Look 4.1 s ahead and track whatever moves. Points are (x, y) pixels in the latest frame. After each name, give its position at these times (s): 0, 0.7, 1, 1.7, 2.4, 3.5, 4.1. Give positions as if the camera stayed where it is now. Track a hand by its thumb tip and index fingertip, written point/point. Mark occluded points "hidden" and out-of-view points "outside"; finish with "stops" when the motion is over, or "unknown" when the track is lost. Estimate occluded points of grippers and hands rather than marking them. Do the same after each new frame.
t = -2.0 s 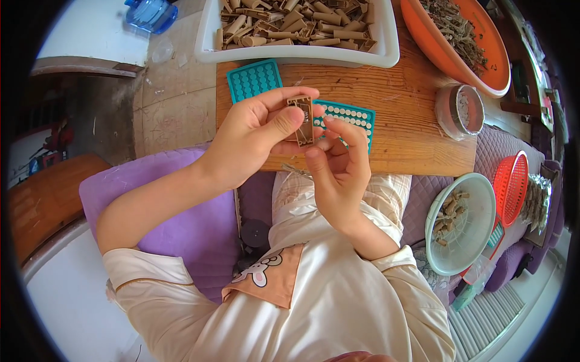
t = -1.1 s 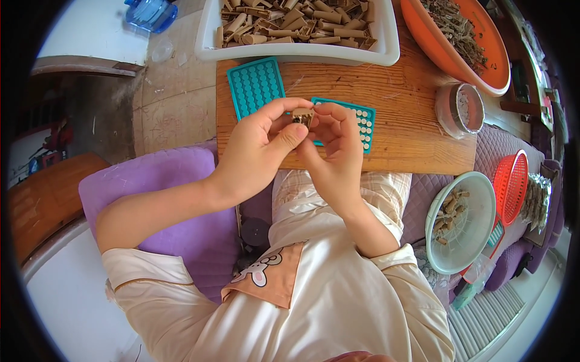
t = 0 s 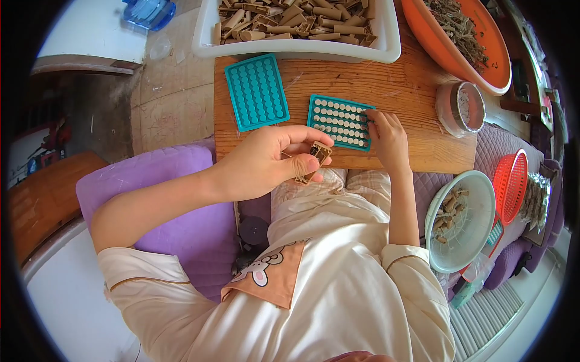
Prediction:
brown plastic casing half: (314, 160) (312, 150) (304, 139) (311, 150) (307, 147) (310, 153) (304, 148)
silver button battery: hidden hidden hidden hidden hidden (319, 159) (309, 152)
left hand: (320, 162)/(330, 147) (313, 161)/(323, 145) (306, 143)/(318, 132) (315, 157)/(323, 139) (307, 153)/(320, 148) (309, 160)/(320, 146) (307, 158)/(314, 145)
right hand: (374, 123)/(371, 114) (319, 159)/(326, 156) (368, 131)/(372, 120) (347, 150)/(361, 145) (391, 127)/(393, 118) (317, 159)/(331, 156) (319, 155)/(329, 149)

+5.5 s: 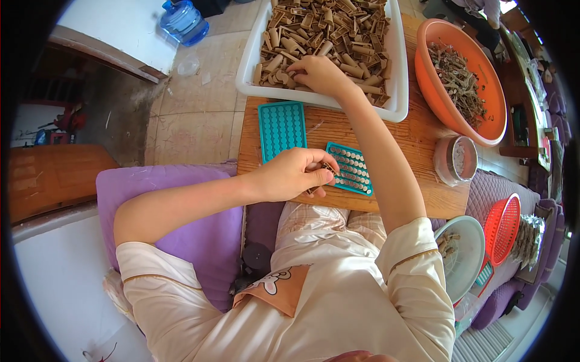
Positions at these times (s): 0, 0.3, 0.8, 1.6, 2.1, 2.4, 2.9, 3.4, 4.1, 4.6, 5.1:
brown plastic casing half: (324, 172) (321, 165) (319, 152) (341, 169) (357, 200) (353, 191) (346, 189) (340, 187) (332, 187) (333, 186) (335, 181)
brown plastic casing half: hidden (340, 42) (392, 135) (349, 172) (356, 206) (351, 197) (346, 193) (342, 190) (335, 189) (336, 187) (338, 182)
round clear tub of white tabs: (456, 160) (456, 160) (456, 160) (456, 160) (456, 160) (456, 160) (456, 160) (414, 168) stops
small white plastic tab: hidden hidden hidden hidden hidden hidden hidden hidden hidden (388, 170) (350, 173)
left hand: (332, 174)/(335, 174) (330, 168)/(333, 161) (316, 138)/(327, 133) (346, 180)/(347, 161) (370, 221)/(364, 191) (367, 214)/(361, 190) (337, 171)/(338, 178) (342, 189)/(349, 185) (336, 174)/(345, 176) (333, 169)/(346, 175) (334, 163)/(348, 170)
right hand: (298, 75)/(293, 69) (348, 42)/(344, 39) (393, 139)/(379, 135) (337, 189)/(342, 169) (327, 206)/(331, 200) (323, 203)/(324, 198) (452, 175)/(455, 167) (427, 178)/(427, 172) (419, 167)/(419, 164) (392, 171)/(388, 166) (357, 170)/(361, 167)

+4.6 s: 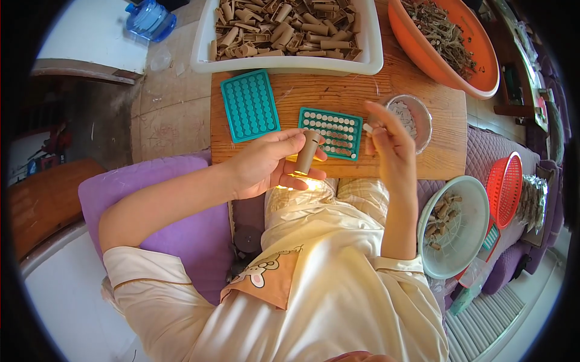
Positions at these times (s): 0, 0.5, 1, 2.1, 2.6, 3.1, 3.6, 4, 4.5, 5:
brown plastic casing half: (305, 153) (305, 147) (306, 153) (300, 170) (308, 156) (307, 151) (302, 148) (302, 153) (300, 149) (298, 148)
brown plastic casing half: (309, 154) (308, 148) (309, 154) (302, 170) (311, 157) (310, 152) (305, 148) (305, 154) (304, 150) (302, 149)
small white plastic tab: (368, 129) (321, 136) (318, 142) (309, 157) (321, 147) (325, 139) (319, 135) (319, 142) (315, 140) hidden
left hand: (301, 134)/(320, 140) (300, 127)/(319, 133) (303, 134)/(320, 138) (300, 152)/(312, 154) (307, 137)/(321, 139) (307, 130)/(324, 130) (305, 130)/(321, 128) (304, 135)/(320, 137) (306, 132)/(319, 134) (303, 132)/(313, 140)
right hand: (373, 128)/(367, 124) (328, 132)/(333, 127) (322, 142)/(326, 138) (311, 157)/(314, 158) (321, 151)/(324, 147) (325, 139)/(328, 139) (323, 135)/(325, 137) (321, 141)/(323, 144) (317, 139)/(320, 138) (316, 138)/(319, 139)

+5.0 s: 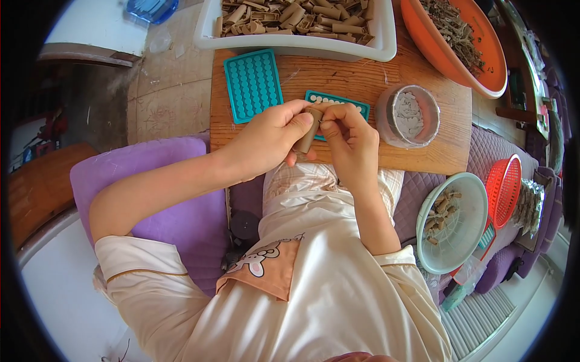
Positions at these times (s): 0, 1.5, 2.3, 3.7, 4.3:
brown plastic casing half: hidden hidden (278, 34) (301, 106) (304, 112)
left hand: (313, 114)/(322, 122) (318, 149)/(327, 134) (278, 35)/(284, 25) (305, 93)/(316, 89) (312, 106)/(321, 99)
right hand: (325, 121)/(328, 122) (310, 21)/(301, 18) (285, 34)/(293, 40) (504, 21)/(499, 11) (493, 42)/(491, 34)

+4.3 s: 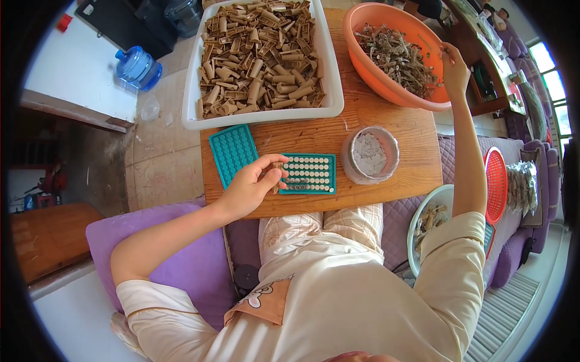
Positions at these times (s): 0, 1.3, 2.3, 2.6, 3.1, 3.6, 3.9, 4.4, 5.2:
brown plastic casing half: (276, 176) (279, 178) (279, 180) (280, 174) (280, 175) (276, 179) (273, 170) (262, 168) (261, 161)
small LED circuit insert: hidden hidden hidden (384, 96) (290, 177) (284, 184) (275, 174) (262, 169) (262, 161)
left hand: (281, 170)/(289, 162) (283, 174)/(290, 166) (281, 175)/(287, 169) (278, 170)/(285, 156) (284, 190)/(286, 161) (282, 195)/(282, 166) (269, 171)/(279, 150) (255, 164)/(265, 150) (254, 154)/(268, 145)
right hand: (436, 55)/(433, 48) (443, 57)/(439, 47) (488, 22)/(482, 17) (389, 97)/(392, 94) (295, 181)/(298, 175) (286, 186)/(290, 182) (280, 191)/(278, 173) (281, 187)/(291, 169) (274, 184)/(277, 155)

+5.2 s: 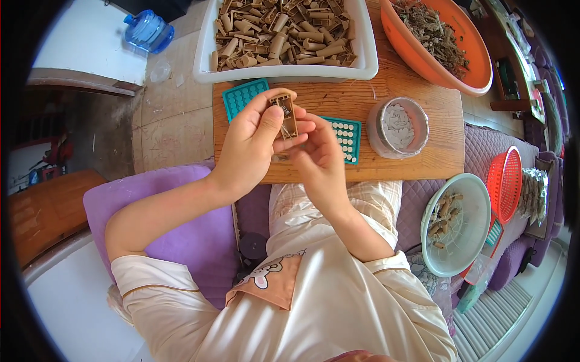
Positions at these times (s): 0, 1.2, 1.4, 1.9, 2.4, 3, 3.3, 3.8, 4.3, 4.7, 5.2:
brown plastic casing half: (285, 116) (314, 162) (318, 169) (313, 163) (316, 167) (316, 166) (319, 169) (312, 165) (308, 160) (308, 158) (313, 151)
small LED circuit insert: (285, 116) (316, 157) (318, 165) (313, 159) (316, 164) (317, 164) (319, 166) (312, 162) (307, 160) (308, 155) (313, 150)
silver button battery: hidden (351, 157) (353, 162) (321, 183) (319, 168) (317, 169) (320, 171) hidden hidden hidden hidden
left hand: (276, 106)/(293, 99) (318, 162)/(327, 145) (320, 171)/(328, 153) (316, 164)/(322, 147) (317, 171)/(326, 158) (315, 170)/(327, 161) (318, 172)/(329, 164) (316, 167)/(326, 159) (306, 165)/(319, 162) (308, 158)/(321, 151) (310, 154)/(320, 144)
right hand: (297, 145)/(303, 112) (359, 162)/(359, 152) (350, 167)/(358, 159) (320, 185)/(333, 187) (321, 172)/(331, 172) (353, 130)/(353, 122) (358, 127)/(356, 117) (323, 166)/(332, 154) (358, 135)/(358, 125) (361, 144)/(356, 131) (327, 153)/(336, 142)

